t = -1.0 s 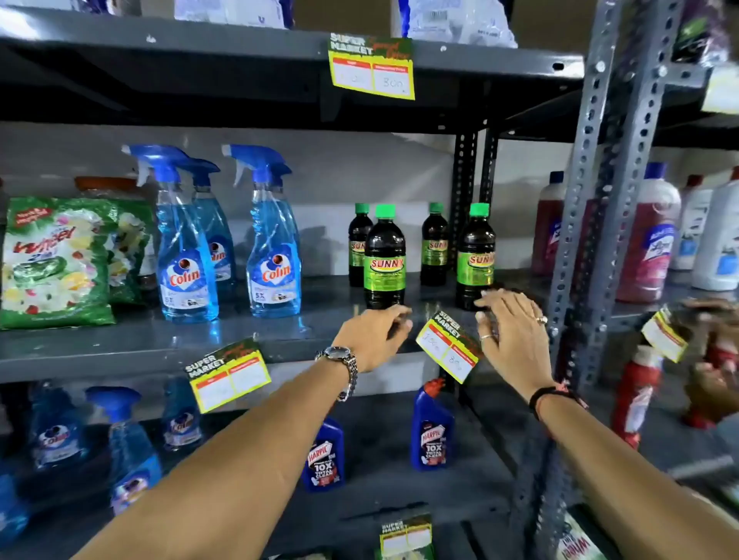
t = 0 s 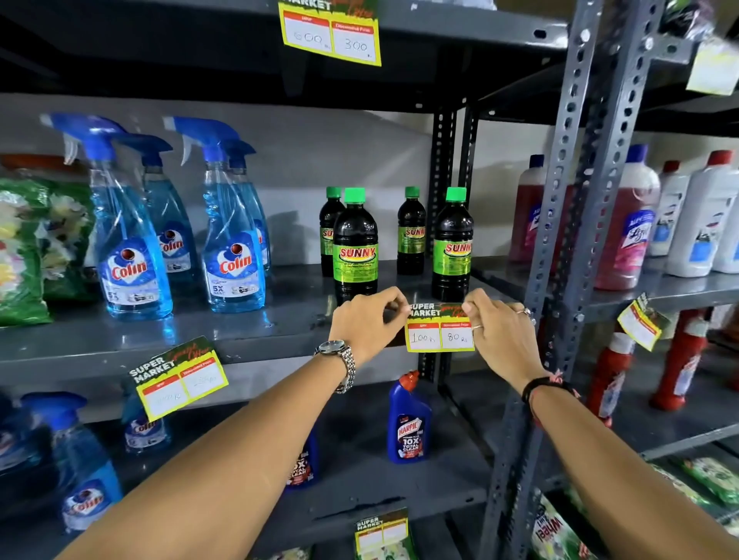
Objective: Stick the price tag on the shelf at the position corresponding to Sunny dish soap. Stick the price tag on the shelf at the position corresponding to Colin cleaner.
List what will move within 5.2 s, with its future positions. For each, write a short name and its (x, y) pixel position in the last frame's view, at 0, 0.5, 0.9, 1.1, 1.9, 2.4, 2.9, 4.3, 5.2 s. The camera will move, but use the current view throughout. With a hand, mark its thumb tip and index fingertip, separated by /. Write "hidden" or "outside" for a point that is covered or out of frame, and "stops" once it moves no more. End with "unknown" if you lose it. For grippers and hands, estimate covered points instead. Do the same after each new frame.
yellow supermarket price tag: (439, 327) (435, 352) (431, 345) stops
yellow supermarket price tag: (179, 378) (179, 378) (179, 378) (179, 378) (179, 378) (179, 378) (181, 378) (189, 378) (233, 370)
left hand: (407, 305)/(404, 308) (403, 335)/(403, 337) (406, 332)/(397, 338) (419, 325)/(392, 334) (306, 316)/(296, 296) (128, 350)/(128, 361) (137, 369)/(127, 367) (149, 354)/(124, 348) outside
right hand: (477, 306)/(474, 311) (470, 328)/(464, 332) (457, 328)/(469, 318) (434, 325)/(462, 309) (473, 310)/(448, 295) (263, 327)/(259, 321) (204, 348)/(211, 349) (167, 350)/(208, 339) (18, 351)/(30, 339)

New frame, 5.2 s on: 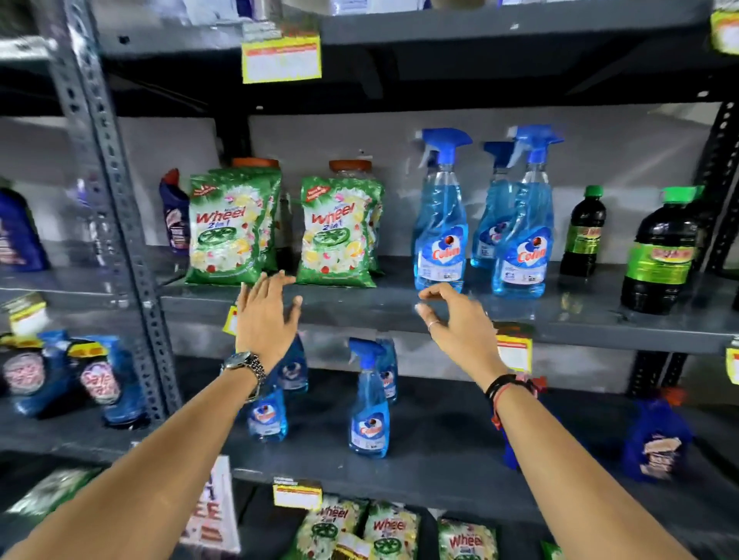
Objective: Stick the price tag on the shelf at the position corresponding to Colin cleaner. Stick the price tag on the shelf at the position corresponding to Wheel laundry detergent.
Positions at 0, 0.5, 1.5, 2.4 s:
yellow supermarket price tag: (232, 320) (270, 326) (276, 346) (278, 332)
left hand: (296, 298)/(290, 281) (235, 295)/(235, 293) (236, 319)/(237, 318) (257, 300)/(235, 298)
right hand: (420, 306)/(422, 298) (279, 325)/(289, 321) (285, 327)/(283, 330) (262, 304)/(290, 285)

